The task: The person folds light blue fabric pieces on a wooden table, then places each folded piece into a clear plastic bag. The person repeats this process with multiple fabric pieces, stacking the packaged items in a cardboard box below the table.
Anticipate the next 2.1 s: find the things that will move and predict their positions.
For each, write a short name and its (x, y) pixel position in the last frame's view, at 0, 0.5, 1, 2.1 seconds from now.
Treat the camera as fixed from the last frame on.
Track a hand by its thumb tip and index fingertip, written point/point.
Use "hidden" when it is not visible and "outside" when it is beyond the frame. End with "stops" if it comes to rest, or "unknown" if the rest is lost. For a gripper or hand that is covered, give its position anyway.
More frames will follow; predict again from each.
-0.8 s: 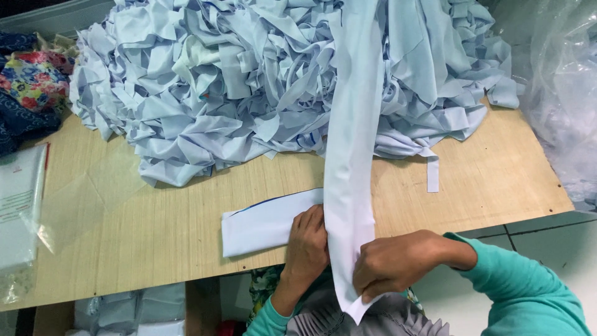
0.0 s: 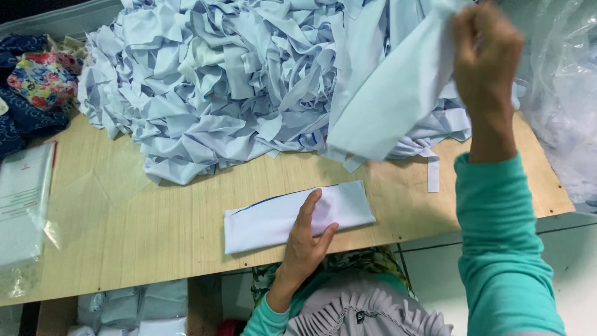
light blue fabric piece: hidden (350, 85) (362, 37) (388, 98)
left hand: (335, 226)/(318, 193) (336, 226)/(332, 203) (338, 225)/(336, 205) (340, 229)/(342, 214)
right hand: (455, 27)/(457, 46) (296, 8)/(312, 4) outside (413, 141)/(410, 130)

